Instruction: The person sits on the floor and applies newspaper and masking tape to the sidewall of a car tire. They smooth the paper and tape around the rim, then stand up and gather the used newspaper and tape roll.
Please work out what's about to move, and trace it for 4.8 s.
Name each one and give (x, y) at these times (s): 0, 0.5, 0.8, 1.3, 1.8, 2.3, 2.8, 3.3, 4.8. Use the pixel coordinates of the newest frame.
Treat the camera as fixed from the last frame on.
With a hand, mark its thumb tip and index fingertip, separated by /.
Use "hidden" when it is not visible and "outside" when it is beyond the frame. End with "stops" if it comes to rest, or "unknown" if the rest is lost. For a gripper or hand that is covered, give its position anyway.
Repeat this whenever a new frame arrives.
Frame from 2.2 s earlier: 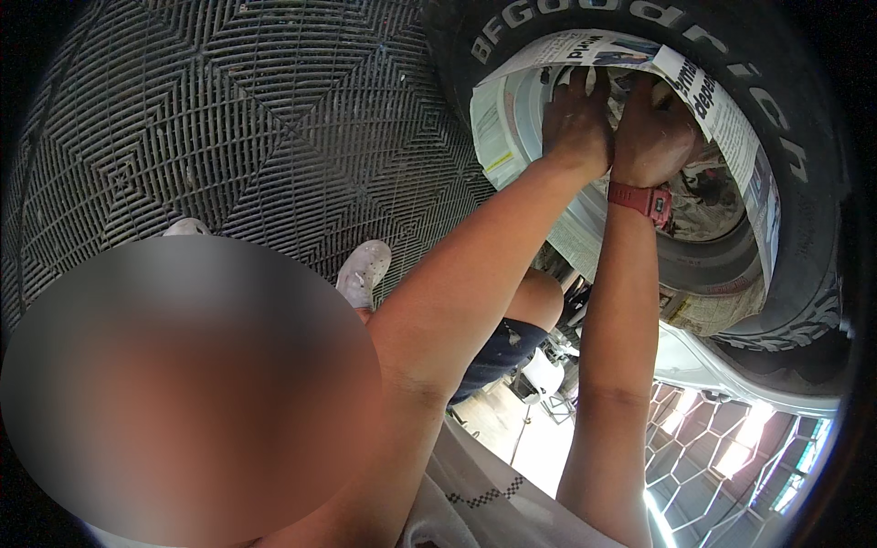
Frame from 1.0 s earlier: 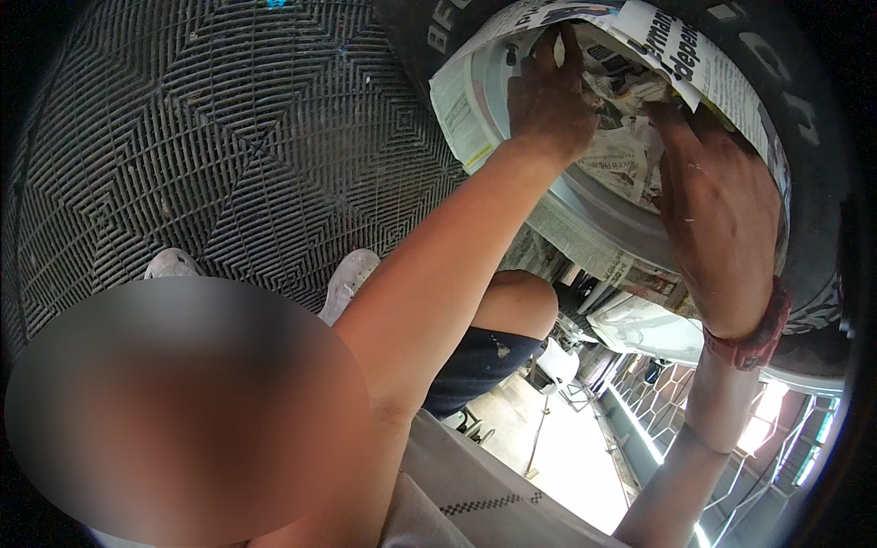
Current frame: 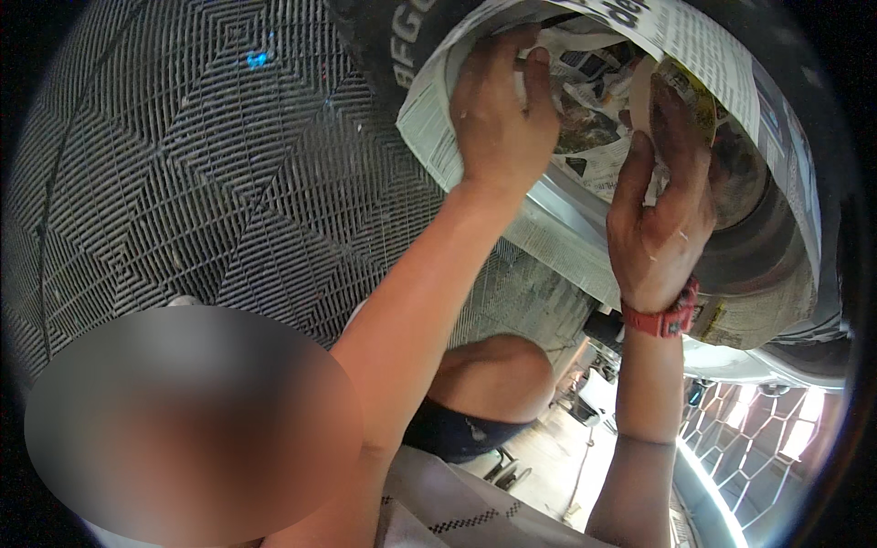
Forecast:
masking tape roll with yellow core: (673, 104) (663, 132) (647, 151) (684, 163) (724, 192) (717, 177) (706, 172) hidden hidden
long strip of masking tape: hidden hidden hidden (601, 102) (627, 88) (598, 63) (639, 94) hidden (629, 131)
left hand: (540, 60)/(536, 34) (576, 73)/(603, 57) (576, 84)/(602, 77) (565, 88)/(583, 83) (559, 92)/(559, 37) (543, 107)/(533, 67) (621, 95)/(639, 63) (607, 97)/(620, 93) (545, 125)/(618, 101)
right hand: (640, 138)/(655, 85) (623, 183)/(617, 145) (589, 194)/(604, 145) (630, 167)/(648, 100) (672, 187)/(692, 123) (657, 167)/(672, 105) (654, 170)/(666, 110) (670, 152)/(674, 124) (585, 85)/(584, 53)

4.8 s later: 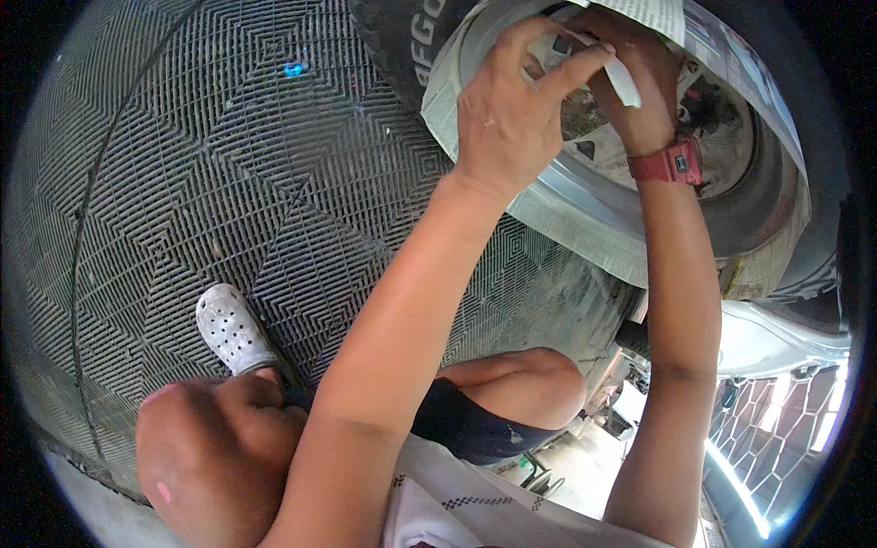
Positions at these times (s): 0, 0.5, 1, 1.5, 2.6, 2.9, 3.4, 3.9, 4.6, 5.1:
long strip of masking tape: (619, 78) (577, 40) (582, 53) (573, 69) hidden hidden (596, 39) (597, 36) (595, 31) (591, 20)
left hand: (550, 87)/(601, 51) (547, 131)/(555, 83) (566, 98)/(533, 40) (574, 105)/(552, 54) (579, 102)/(569, 62) (578, 97)/(564, 55) (580, 92)/(550, 34) (582, 84)/(544, 24) (580, 81)/(574, 58) (576, 85)/(562, 37)
right hand: (577, 49)/(571, 24) (589, 33)/(587, 15) (587, 41)/(586, 25) (592, 56)/(575, 35) (613, 33)/(625, 14) (612, 37)/(626, 14) (608, 25)/(624, 2) (606, 22)/(622, 2) (605, 20)/(607, 0) (612, 18)/outside

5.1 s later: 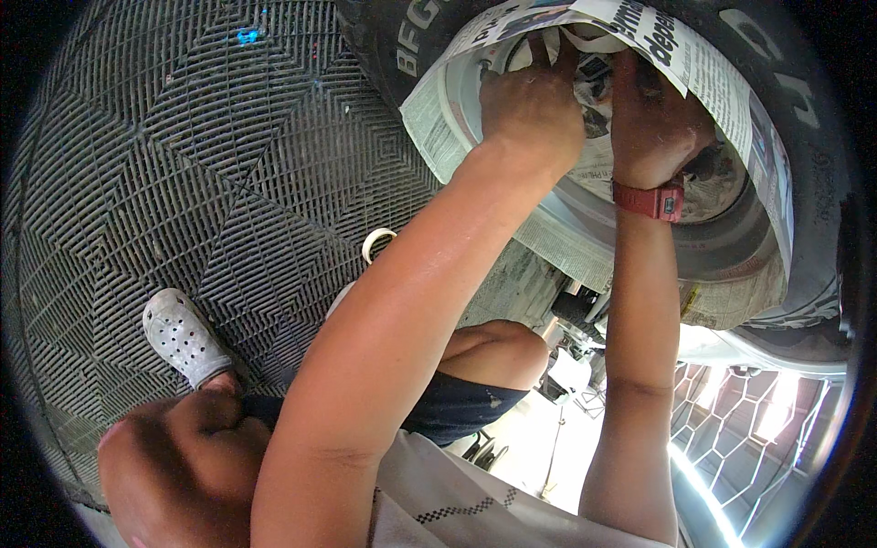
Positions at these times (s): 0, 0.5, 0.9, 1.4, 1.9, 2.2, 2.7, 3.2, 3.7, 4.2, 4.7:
long strip of masking tape: (598, 44) (607, 54) (613, 50) (615, 48) (624, 49) (620, 52) (638, 47) hidden hidden hidden hidden
left hand: (559, 104)/(555, 48) (561, 101)/(561, 30) (563, 100)/(575, 29) (569, 106)/(573, 31) (577, 101)/(583, 60) (579, 98)/(580, 58) (583, 100)/(587, 39) (565, 89)/(566, 66) (571, 88)/(571, 53) (602, 89)/(602, 73) (629, 105)/(621, 96)
right hand: (623, 49)/(647, 38) (636, 54)/(665, 43) (636, 53)/(667, 43) (649, 52)/(673, 46) (644, 55)/(669, 50) (641, 77)/(660, 63) (674, 75)/(695, 71) (680, 69)/(705, 78) (678, 83)/(703, 74) (677, 71)/(701, 60) (680, 77)/(707, 71)

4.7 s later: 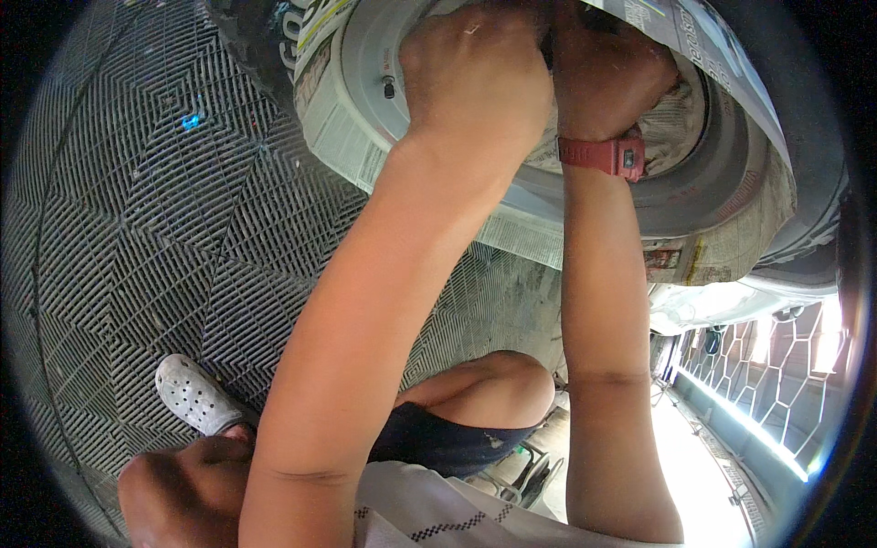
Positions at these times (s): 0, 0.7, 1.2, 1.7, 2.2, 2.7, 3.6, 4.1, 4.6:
left hand: (523, 55)/(513, 51) (522, 64)/(508, 54) (507, 62)/(496, 56) (514, 52)/(507, 49) (544, 36)/(537, 13) (519, 41)/(511, 22) (518, 46)/(501, 32) (519, 50)/(502, 34) (565, 45)/(561, 11)
right hand: (574, 1)/outside (565, 18)/outside (629, 7)/(658, 6) (622, 0)/outside (614, 8)/(634, 2) (623, 15)/(625, 14) (624, 17)/(627, 13) (622, 21)/(623, 19) (626, 34)/(632, 35)

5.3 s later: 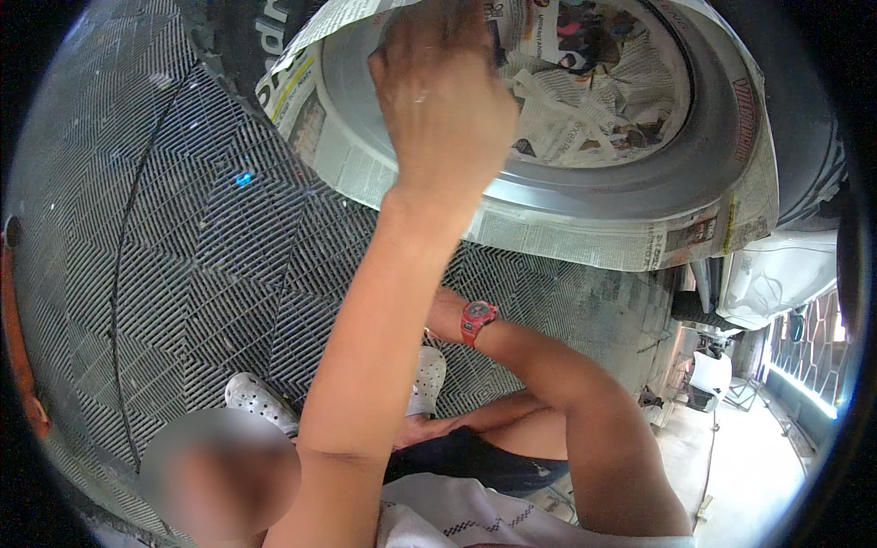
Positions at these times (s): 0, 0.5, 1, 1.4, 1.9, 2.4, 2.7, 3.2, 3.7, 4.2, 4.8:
masking tape roll with yellow core: (428, 310) (428, 312) (436, 312) (429, 303) (419, 290) (472, 264) (458, 276) hidden hidden hidden (435, 272)
left hand: (488, 55)/(474, 4) (472, 36)/(449, 25) (516, 27)/(500, 8) (554, 51)/(552, 28) (405, 71)/(400, 39) (410, 105)/(403, 76) (410, 100)/(405, 78) (416, 108)/(393, 76) (416, 98)/(403, 77) (454, 145)/(445, 126) (451, 116)/(447, 112)
right hand: (423, 327)/(411, 309) (423, 335)/(417, 327) (416, 330)/(407, 322) (420, 329)/(410, 318) (427, 302)/(421, 286) (481, 281)/(472, 257) (470, 290)/(461, 270) (463, 289)/(449, 266) (453, 290)/(444, 273) (444, 287)/(437, 272) (436, 281)/(445, 278)

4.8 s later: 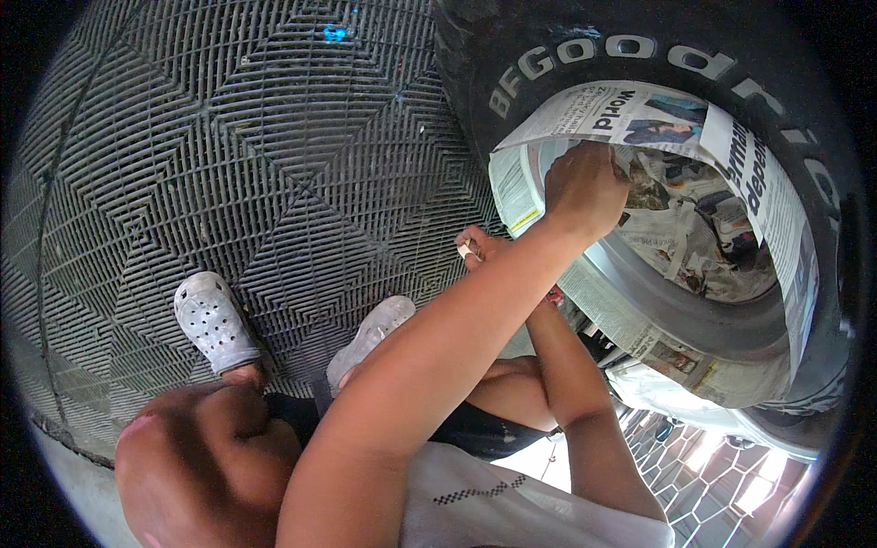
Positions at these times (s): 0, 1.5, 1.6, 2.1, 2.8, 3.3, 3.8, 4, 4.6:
masking tape roll with yellow core: (470, 251) hidden hidden (572, 246) (570, 284) (570, 278) (517, 268) (496, 265) (435, 254)
short piece of masking tape: hidden hidden hidden hidden hidden (573, 228) (597, 173) (591, 159) hidden
left hand: (611, 164)/(605, 152) (595, 165)/(598, 150) (594, 169)/(597, 152) (576, 194)/(574, 179) (583, 252)/(578, 238) (584, 211)/(574, 198) (595, 170)/(584, 155) (591, 169)/(580, 151) (613, 153)/(604, 144)
right hand: (460, 254)/(465, 253) (472, 283)/(469, 255) (473, 281)/(470, 253) (573, 253)/(583, 227) (576, 268)/(594, 236) (558, 256)/(553, 258) (435, 277)/(424, 263) (465, 260)/(464, 249) (619, 146)/(640, 134)

